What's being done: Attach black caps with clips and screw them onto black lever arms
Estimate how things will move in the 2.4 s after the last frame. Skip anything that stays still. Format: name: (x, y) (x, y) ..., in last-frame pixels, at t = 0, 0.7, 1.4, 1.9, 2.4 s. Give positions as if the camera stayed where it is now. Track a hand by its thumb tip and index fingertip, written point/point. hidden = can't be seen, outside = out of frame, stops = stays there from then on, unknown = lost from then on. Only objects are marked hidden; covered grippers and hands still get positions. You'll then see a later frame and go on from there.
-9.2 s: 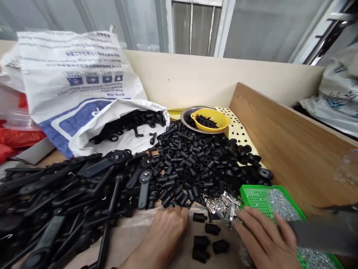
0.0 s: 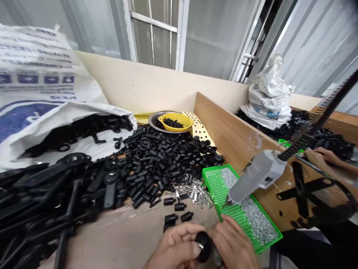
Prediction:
round black cap: (202, 246) (194, 268) (197, 248) hidden hidden
right hand: (215, 246)/(208, 241) outside/(195, 262) (206, 250)/(199, 256) unknown

